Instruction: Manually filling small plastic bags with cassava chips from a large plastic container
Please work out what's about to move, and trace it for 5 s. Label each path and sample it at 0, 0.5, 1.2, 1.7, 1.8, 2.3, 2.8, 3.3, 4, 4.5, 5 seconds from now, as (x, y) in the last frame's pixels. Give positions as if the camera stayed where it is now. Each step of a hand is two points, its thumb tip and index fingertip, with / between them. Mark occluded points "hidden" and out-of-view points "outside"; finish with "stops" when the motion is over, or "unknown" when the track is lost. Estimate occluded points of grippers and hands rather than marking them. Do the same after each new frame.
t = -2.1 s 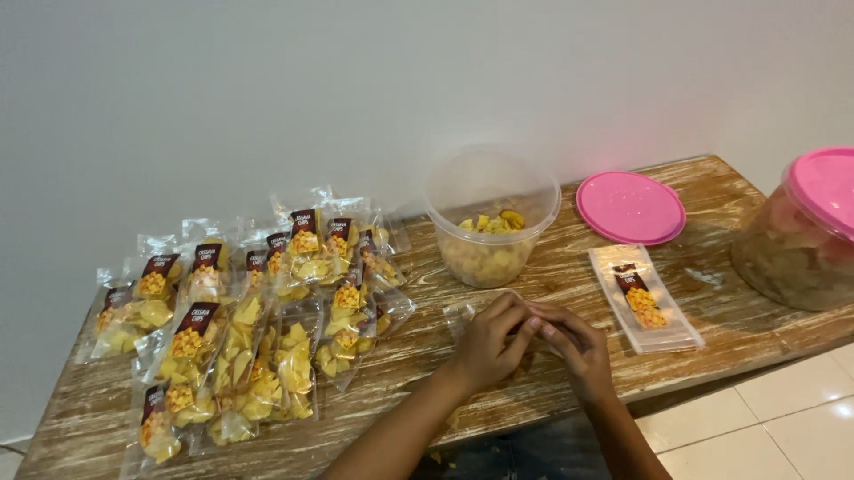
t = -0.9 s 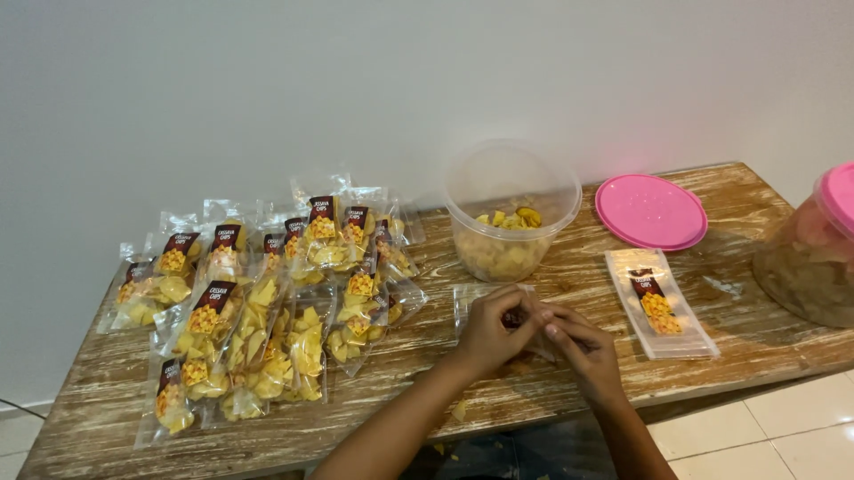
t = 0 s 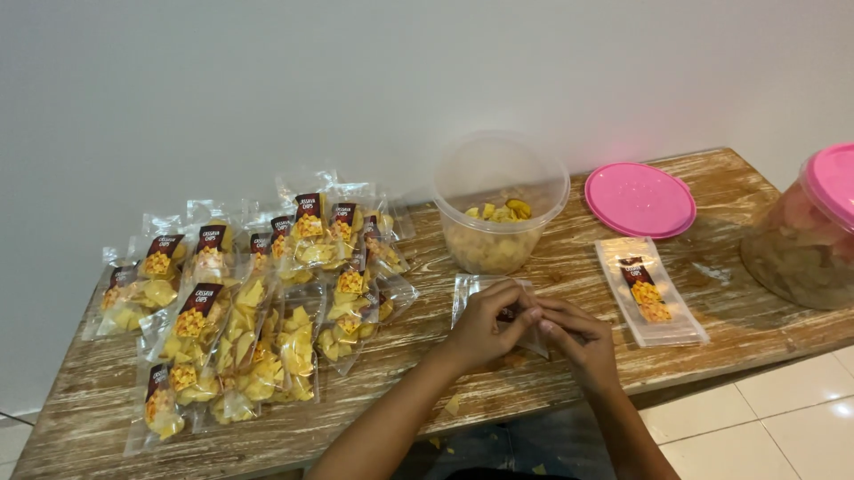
clear cassava chips bag with brown label: (499, 312) (499, 312) (481, 298) (483, 296) (483, 295) (482, 295) (485, 292) (490, 291) (518, 293) (509, 292) (484, 290)
left hand: (539, 312)/(529, 316) (540, 317)/(525, 318) (533, 308)/(523, 315) (534, 304)/(527, 313) (533, 306)/(527, 312) (528, 303)/(522, 308) (530, 305)/(526, 312) (524, 300)/(518, 314) (579, 359)/(548, 346) (568, 352)/(544, 344) (582, 358)/(565, 314)
right hand: (541, 324)/(532, 308) (540, 322)/(529, 315) (526, 325)/(530, 300) (532, 312)/(532, 301) (532, 314)/(531, 302) (533, 312)/(526, 298) (540, 307)/(533, 297) (540, 303)/(531, 301) (531, 321)/(533, 292) (521, 332)/(522, 298) (520, 338)/(526, 323)

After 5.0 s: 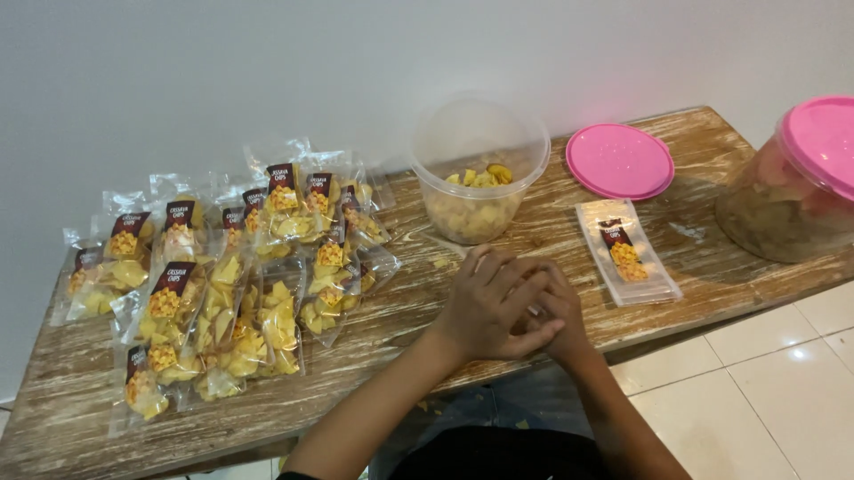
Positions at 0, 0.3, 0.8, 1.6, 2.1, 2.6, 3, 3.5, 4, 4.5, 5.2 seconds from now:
clear cassava chips bag with brown label: (467, 259) (526, 286) (451, 252) (468, 262) (467, 263) (469, 265) (471, 263) (470, 263) (473, 263) (473, 261) (474, 268)
pinch of yellow cassava chips: hidden hidden hidden hidden (472, 136) (485, 136) (495, 162) (489, 172) (484, 188) (487, 203) (480, 242)
left hand: (565, 321)/(548, 279) (557, 343)/(553, 241) (401, 196)/(485, 207) (429, 213)/(497, 221) (463, 213)/(500, 218) (485, 232)/(499, 230) (493, 238)/(502, 236) (496, 240)/(499, 232) (509, 246)/(506, 231) (506, 246)/(504, 210) (498, 253)/(519, 225)
right hand: (504, 304)/(510, 289) (527, 294)/(526, 284) (486, 165)/(477, 146) (492, 210)/(473, 202) (476, 142)/(467, 129) (490, 147)/(480, 132) (491, 164)/(487, 149) (497, 180)/(490, 168) (489, 199)/(486, 182) (497, 205)/(494, 192) (491, 217)/(484, 220)

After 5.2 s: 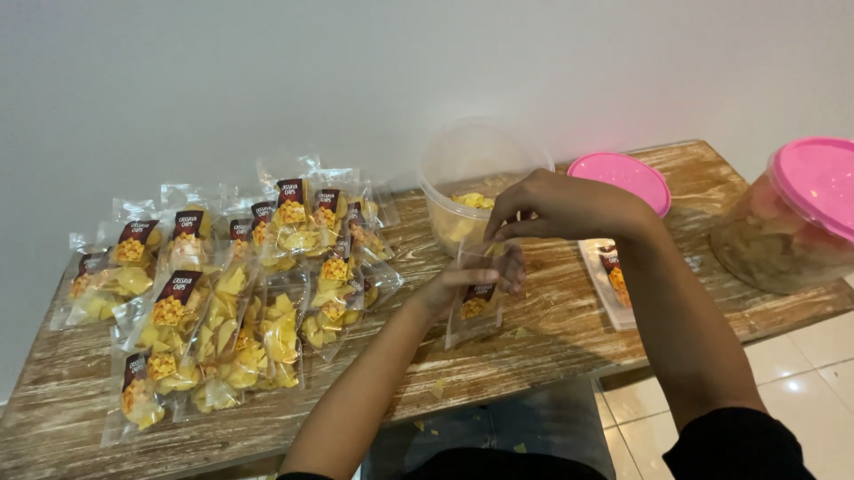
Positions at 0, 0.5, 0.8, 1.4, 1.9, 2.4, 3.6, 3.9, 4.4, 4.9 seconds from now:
large yellow cassava chip: hidden hidden hidden hidden hidden hidden (497, 157) (489, 207) (496, 243) (485, 251)
left hand: (500, 277)/(521, 250) (413, 228)/(509, 252) (449, 233)/(511, 251) (484, 241)/(498, 240) (480, 235)/(503, 234) (471, 228)/(497, 227) (472, 257)/(506, 264) (475, 261)/(508, 252) (483, 276)/(517, 255) (483, 270)/(509, 244)
right hand: (496, 242)/(488, 244) (468, 190)/(466, 187) (465, 187)/(458, 183) (478, 249)/(444, 206) (472, 239)/(455, 225) (462, 228)/(450, 204) (504, 164)/(498, 158) (508, 208)/(486, 207) (506, 248)/(504, 243) (498, 238)/(498, 235)

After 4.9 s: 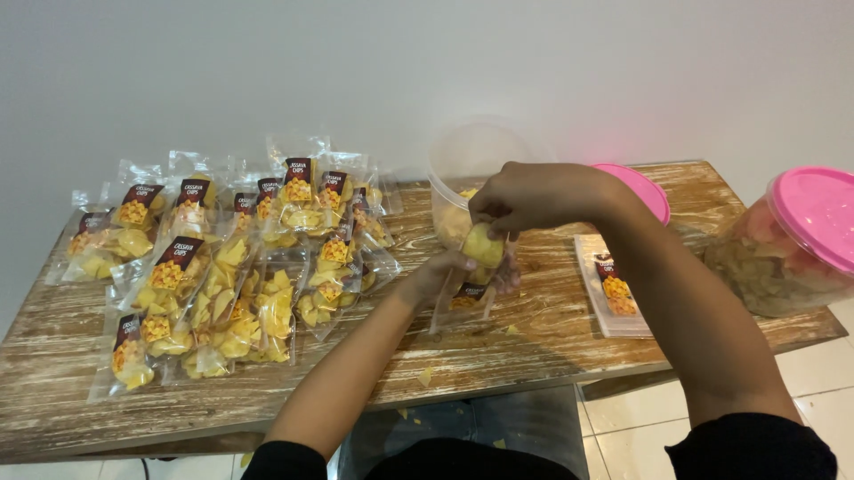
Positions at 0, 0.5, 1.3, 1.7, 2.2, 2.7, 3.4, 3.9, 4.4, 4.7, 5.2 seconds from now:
clear cassava chips bag with brown label: (468, 287) (469, 287) (473, 293) (469, 292) (470, 291) (460, 266) (458, 266) (468, 277) (471, 282) (465, 279) (464, 277)
large yellow cassava chip: (483, 245) (485, 248) (490, 259) (483, 269) (470, 256) (457, 242) (458, 251) hidden hidden hidden hidden
pinch of yellow cassava chips: hidden hidden hidden hidden hidden hidden (478, 197) (495, 181) (496, 236) (478, 244) (470, 254)
left hand: (479, 265)/(507, 243) (482, 268)/(509, 244) (484, 282)/(525, 256) (483, 285)/(525, 256) (481, 271)/(514, 255) (459, 250)/(484, 226) (464, 255)/(490, 230) (471, 269)/(508, 249) (478, 282)/(519, 261) (473, 272)/(514, 238) (473, 249)/(501, 239)
right hand: (498, 234)/(498, 231) (492, 230)/(486, 239) (498, 247)/(485, 239) (498, 276)/(497, 274) (488, 291)/(490, 282) (489, 202)/(477, 193) (497, 213)/(475, 209) (508, 194)/(493, 169) (511, 232)/(495, 234) (494, 235)/(468, 216) (495, 248)/(444, 203)

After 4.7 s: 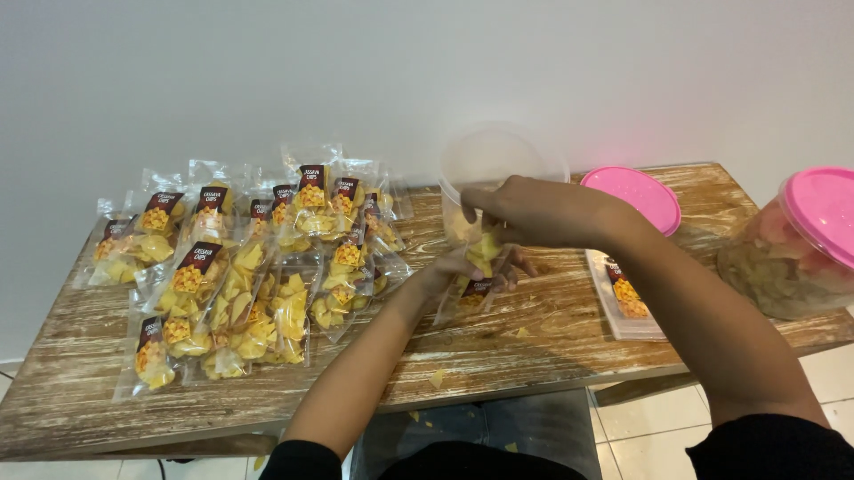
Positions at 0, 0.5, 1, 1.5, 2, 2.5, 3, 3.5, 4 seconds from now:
clear cassava chips bag with brown label: (474, 283) (473, 281) (487, 266) (462, 277) (476, 283) (476, 284) (475, 283) (474, 287) (485, 295)
pinch of yellow cassava chips: hidden hidden hidden hidden hidden hidden hidden (502, 181) (501, 228)
left hand: (481, 275)/(522, 241) (481, 253)/(509, 242) (475, 283)/(517, 253) (465, 265)/(490, 242) (491, 268)/(514, 241) (488, 259)/(520, 232) (481, 259)/(518, 236) (476, 272)/(523, 259) (484, 285)/(533, 263)
right hand: (502, 239)/(475, 220) (503, 252)/(452, 207) (519, 233)/(498, 220) (484, 186)/(478, 169) (526, 249)/(514, 259) (496, 235)/(479, 234) (498, 237)/(485, 243) (510, 196)/(492, 186) (510, 238)/(491, 235)

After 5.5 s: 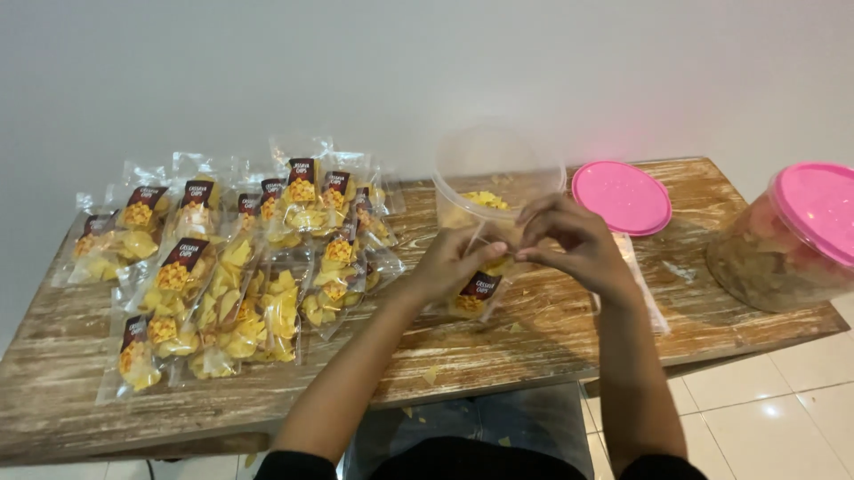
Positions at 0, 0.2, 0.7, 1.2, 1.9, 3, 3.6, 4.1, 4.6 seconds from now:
clear cassava chips bag with brown label: (480, 283) (491, 284) (497, 288) (492, 292) (483, 287) (277, 217) (253, 216) stops
clear cassava chips bag with brown label: (639, 287) (639, 287) (639, 287) (639, 287) (639, 287) (639, 287) (639, 287) (639, 287) (617, 268)
left hand: (505, 254)/(512, 252) (511, 253)/(520, 251) (511, 250)/(507, 249) (502, 249)/(504, 255) (481, 236)/(489, 246) (496, 320)/(496, 332) (431, 250)/(427, 231) (493, 279)/(496, 283) (499, 283)/(498, 286)
right hand: (518, 259)/(525, 248) (523, 258)/(536, 216) (517, 253)/(528, 254) (507, 257)/(513, 254) (513, 248)/(511, 250) (293, 152)/(285, 158) (306, 183)/(295, 155) (582, 262)/(583, 252) (602, 285)/(643, 253)

